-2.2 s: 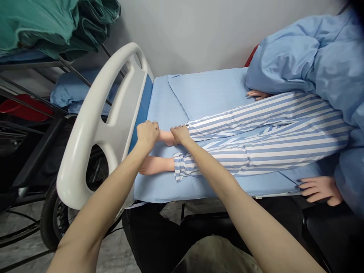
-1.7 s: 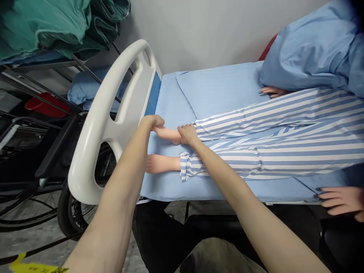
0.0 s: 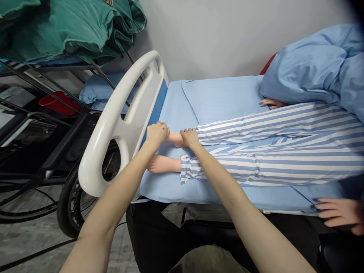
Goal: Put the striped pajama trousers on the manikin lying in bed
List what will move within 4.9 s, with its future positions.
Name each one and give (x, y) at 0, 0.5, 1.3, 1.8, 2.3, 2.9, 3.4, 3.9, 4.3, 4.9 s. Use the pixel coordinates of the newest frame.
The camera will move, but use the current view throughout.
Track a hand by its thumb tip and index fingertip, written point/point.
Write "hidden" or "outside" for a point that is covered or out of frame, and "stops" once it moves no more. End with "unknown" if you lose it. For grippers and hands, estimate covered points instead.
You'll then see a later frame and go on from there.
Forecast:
nursing manikin: (317, 143) (311, 141) (316, 141) (314, 142) (313, 140) (321, 149) (330, 153) (333, 153) stops
left hand: (167, 128)/(163, 127) (174, 135)/(166, 126) (170, 130)/(165, 128) (167, 132)/(164, 128) (172, 131)/(167, 130) (157, 146)/(161, 138) (154, 162)/(151, 153) (152, 153)/(150, 150) (155, 157)/(148, 155) (159, 150)/(158, 151)
right hand: (179, 144)/(183, 136) (179, 145)/(183, 137) (182, 142)/(183, 136) (180, 144)/(183, 137) (179, 143)/(183, 136) (175, 156)/(174, 148) (178, 171)/(178, 160) stops

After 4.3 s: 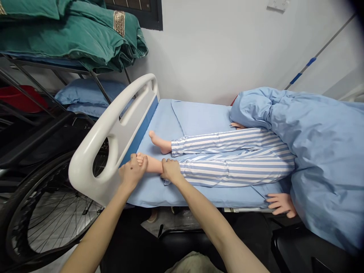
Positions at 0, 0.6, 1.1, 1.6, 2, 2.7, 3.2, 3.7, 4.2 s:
left hand: (145, 158)/(136, 157) (148, 152)/(147, 154) (148, 150)/(147, 153) (149, 153)/(150, 154) (147, 150)/(149, 150) (146, 159)/(145, 152) (150, 151)/(149, 152) (155, 169)/(155, 159) (152, 179)/(149, 175)

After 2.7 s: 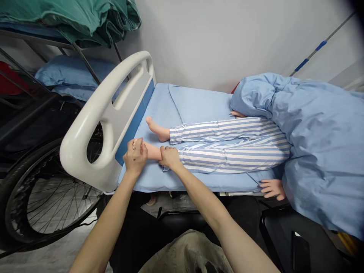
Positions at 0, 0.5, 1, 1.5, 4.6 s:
nursing manikin: (262, 144) (262, 145) (262, 145) (260, 143) (246, 135)
left hand: (143, 146)/(142, 139) (148, 138)/(146, 139) (153, 156)/(152, 146) (149, 166)/(147, 162) (141, 143)/(145, 145)
right hand: (161, 160)/(163, 151) (160, 160)/(163, 151) (158, 158)/(163, 150) (161, 161)/(163, 152) (159, 122)/(160, 127)

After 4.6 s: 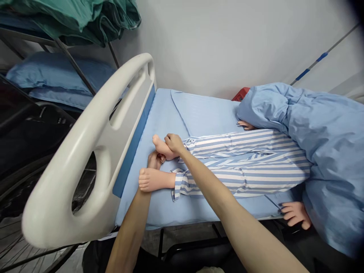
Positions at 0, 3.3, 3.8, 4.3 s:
nursing manikin: (276, 160) (293, 171) (290, 169) (295, 171)
left hand: (145, 167)/(150, 169) (143, 170)/(150, 166) (155, 162)/(162, 161) (155, 164)/(156, 167)
right hand: (165, 138)/(166, 144) (169, 169)/(168, 172) stops

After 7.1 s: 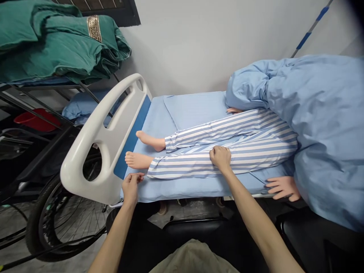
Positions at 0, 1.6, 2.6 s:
blue-and-white striped pajama trousers: (229, 147) (227, 141) (224, 137)
left hand: (141, 174)/(142, 175) (163, 147)/(164, 145) (185, 118)/(184, 120)
right hand: (214, 150)/(214, 152) (205, 144)/(206, 147) (197, 117)/(203, 118)

